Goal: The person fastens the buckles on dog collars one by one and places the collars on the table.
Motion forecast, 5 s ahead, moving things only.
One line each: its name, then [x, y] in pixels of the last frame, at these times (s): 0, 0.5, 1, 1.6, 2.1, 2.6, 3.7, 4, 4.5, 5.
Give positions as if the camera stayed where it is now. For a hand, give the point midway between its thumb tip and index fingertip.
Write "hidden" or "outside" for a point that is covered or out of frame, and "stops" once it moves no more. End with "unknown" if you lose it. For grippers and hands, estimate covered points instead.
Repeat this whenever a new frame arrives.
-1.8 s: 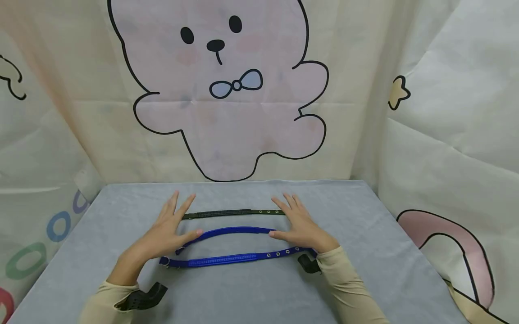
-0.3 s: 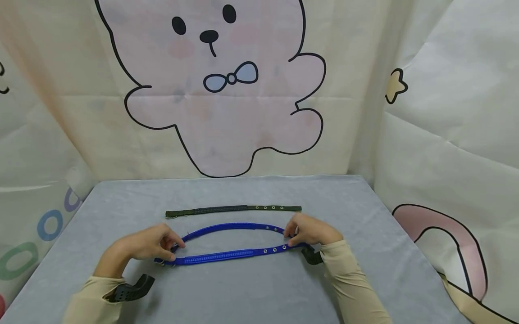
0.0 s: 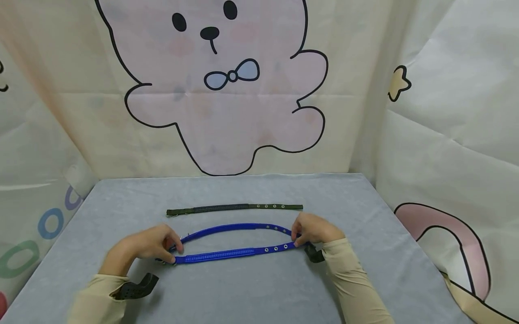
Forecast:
blue dog collar: [233, 254] [233, 247] [233, 225] [233, 208] [235, 205] [234, 212] [235, 237] [234, 252] [233, 262] [231, 261]
left hand: [180, 261] [177, 262] [180, 241] [173, 219] [171, 204] [174, 193] [195, 198] [201, 202] [217, 210] [225, 217]
right hand: [299, 246] [298, 242] [298, 225] [295, 202] [300, 189] [292, 190] [264, 204] [252, 221] [242, 232] [239, 233]

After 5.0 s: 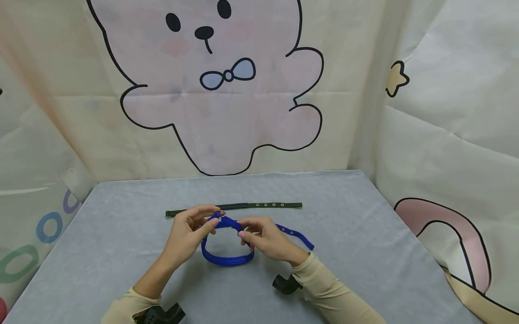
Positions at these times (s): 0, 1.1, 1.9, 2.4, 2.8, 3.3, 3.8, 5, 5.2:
left hand: [222, 217] [232, 228] [239, 237] [238, 236] [239, 237] [239, 239] [234, 229] stops
right hand: [237, 233] [235, 230] [233, 230] [236, 232] [238, 229] [247, 219] [252, 216] [246, 221] [246, 223]

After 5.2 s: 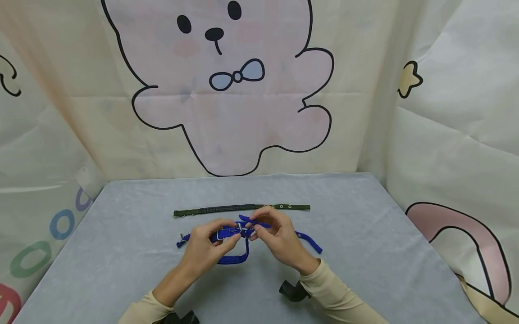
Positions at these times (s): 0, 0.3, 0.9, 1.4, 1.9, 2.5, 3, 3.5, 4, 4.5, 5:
blue dog collar: [231, 260] [230, 257] [228, 255] [228, 261] [228, 263] [227, 273] [227, 267] [227, 265] [226, 267] [226, 263] [231, 255]
right hand: [254, 224] [254, 230] [248, 227] [248, 225] [244, 231] [244, 234] [243, 232] [243, 234] [243, 233] [247, 225] [251, 219]

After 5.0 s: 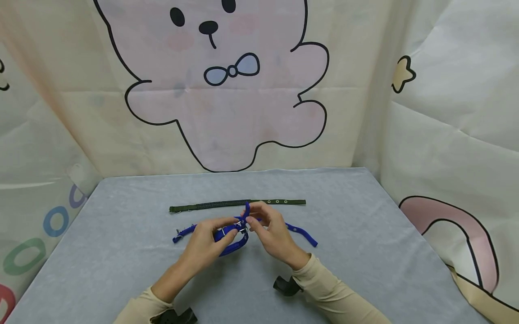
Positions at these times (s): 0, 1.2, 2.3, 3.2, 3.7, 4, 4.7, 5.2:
blue dog collar: [227, 250] [230, 253] [226, 262] [223, 257] stops
right hand: [247, 214] [250, 212] [242, 222] [243, 220] [242, 222] stops

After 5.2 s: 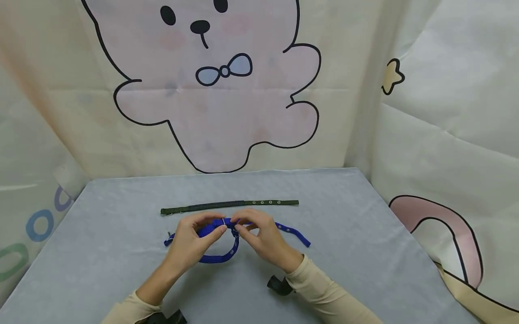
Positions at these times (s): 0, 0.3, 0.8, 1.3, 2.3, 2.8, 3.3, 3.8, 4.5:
blue dog collar: [214, 259] [213, 258] [214, 254] [222, 251] [203, 271] [177, 285] [156, 293] [146, 302] [149, 311]
left hand: [229, 223] [229, 221] [221, 214] [217, 211] [195, 228] [169, 244] [146, 252] [138, 265] [140, 264]
right hand: [235, 226] [230, 228] [236, 217] [245, 210] [226, 233] [202, 246] [183, 254] [172, 265] [172, 269]

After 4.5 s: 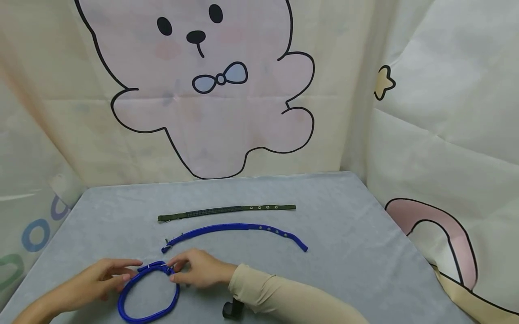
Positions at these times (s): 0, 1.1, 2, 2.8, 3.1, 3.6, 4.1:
left hand: [137, 271] [157, 241] [194, 227] [179, 226] [178, 226] [182, 232] [176, 238]
right hand: [170, 276] [210, 239] [248, 220] [267, 213] [270, 222] [279, 233] [284, 237]

